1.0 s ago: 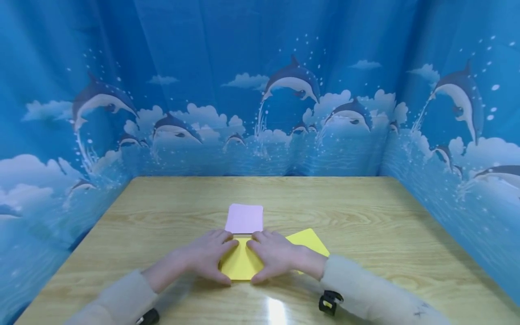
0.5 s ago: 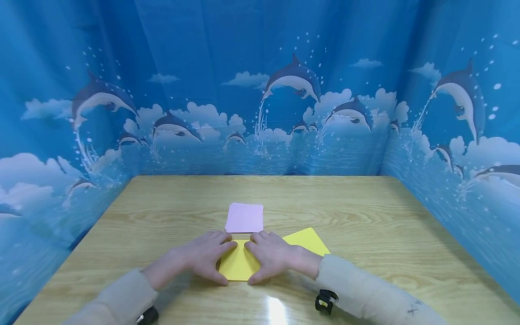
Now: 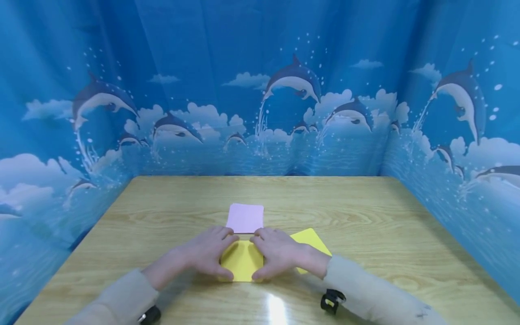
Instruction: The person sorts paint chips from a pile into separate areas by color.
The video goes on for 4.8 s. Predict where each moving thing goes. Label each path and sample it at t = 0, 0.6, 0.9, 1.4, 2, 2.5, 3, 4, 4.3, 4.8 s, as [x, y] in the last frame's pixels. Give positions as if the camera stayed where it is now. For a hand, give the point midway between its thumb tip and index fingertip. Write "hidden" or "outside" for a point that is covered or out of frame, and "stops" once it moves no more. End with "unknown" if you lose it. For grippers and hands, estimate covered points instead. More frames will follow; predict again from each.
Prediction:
yellow square paint chip: [306, 250] [306, 250] [306, 250] [306, 250] [307, 251] [308, 252] [312, 253] [314, 252] [307, 247] [287, 242]
left hand: [236, 257] [250, 251] [259, 250] [281, 260] [296, 263] [297, 263] [302, 261] [303, 259] [299, 253] [278, 248]
right hand: [251, 257] [278, 246] [296, 246] [309, 252] [310, 252] [310, 251] [312, 252] [314, 253] [309, 249] [291, 246]

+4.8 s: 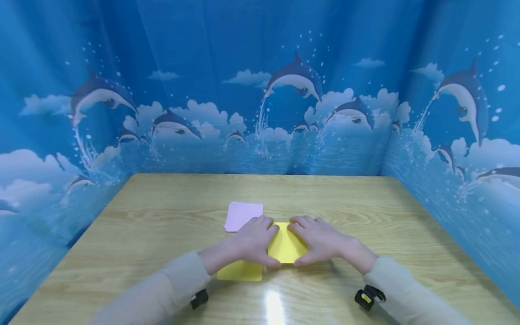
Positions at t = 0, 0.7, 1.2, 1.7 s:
yellow square paint chip: [287, 242] [255, 249] [244, 255] [240, 260]
left hand: [277, 248] [245, 254] [235, 260] [231, 264]
right hand: [290, 246] [266, 253] [255, 261] [251, 265]

